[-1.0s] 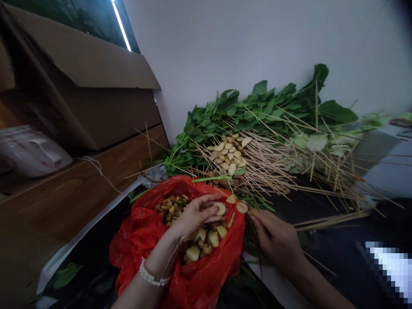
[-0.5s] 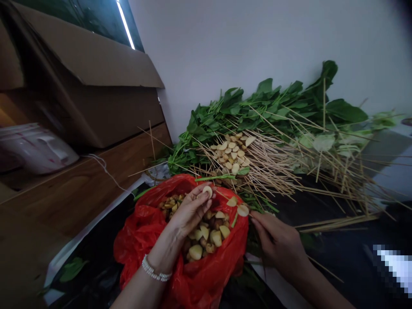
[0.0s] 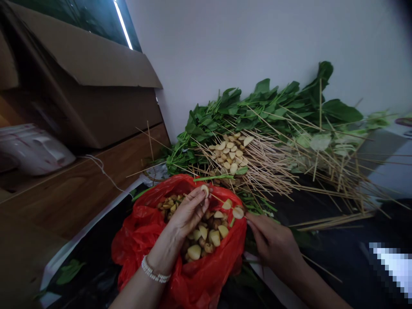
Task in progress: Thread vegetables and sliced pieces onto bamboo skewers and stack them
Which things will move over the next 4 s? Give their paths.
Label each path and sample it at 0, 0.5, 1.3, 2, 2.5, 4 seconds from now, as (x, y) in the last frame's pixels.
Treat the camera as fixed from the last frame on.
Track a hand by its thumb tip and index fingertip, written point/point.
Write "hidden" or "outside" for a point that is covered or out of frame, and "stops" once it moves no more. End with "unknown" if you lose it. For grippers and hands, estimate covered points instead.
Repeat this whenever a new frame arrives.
round potato slice: (204, 191) (204, 191) (209, 195) (213, 198) (219, 203) hidden
left hand: (207, 193)/(206, 187) (208, 193)/(206, 187) (213, 197)/(212, 192) (219, 201)/(217, 197) (223, 204)/(221, 202) (213, 195)/(215, 195)
right hand: (251, 225)/(242, 217) (252, 225)/(242, 217) (255, 228)/(241, 218) (250, 227)/(241, 235) (248, 227)/(241, 237) (261, 162)/(257, 163)

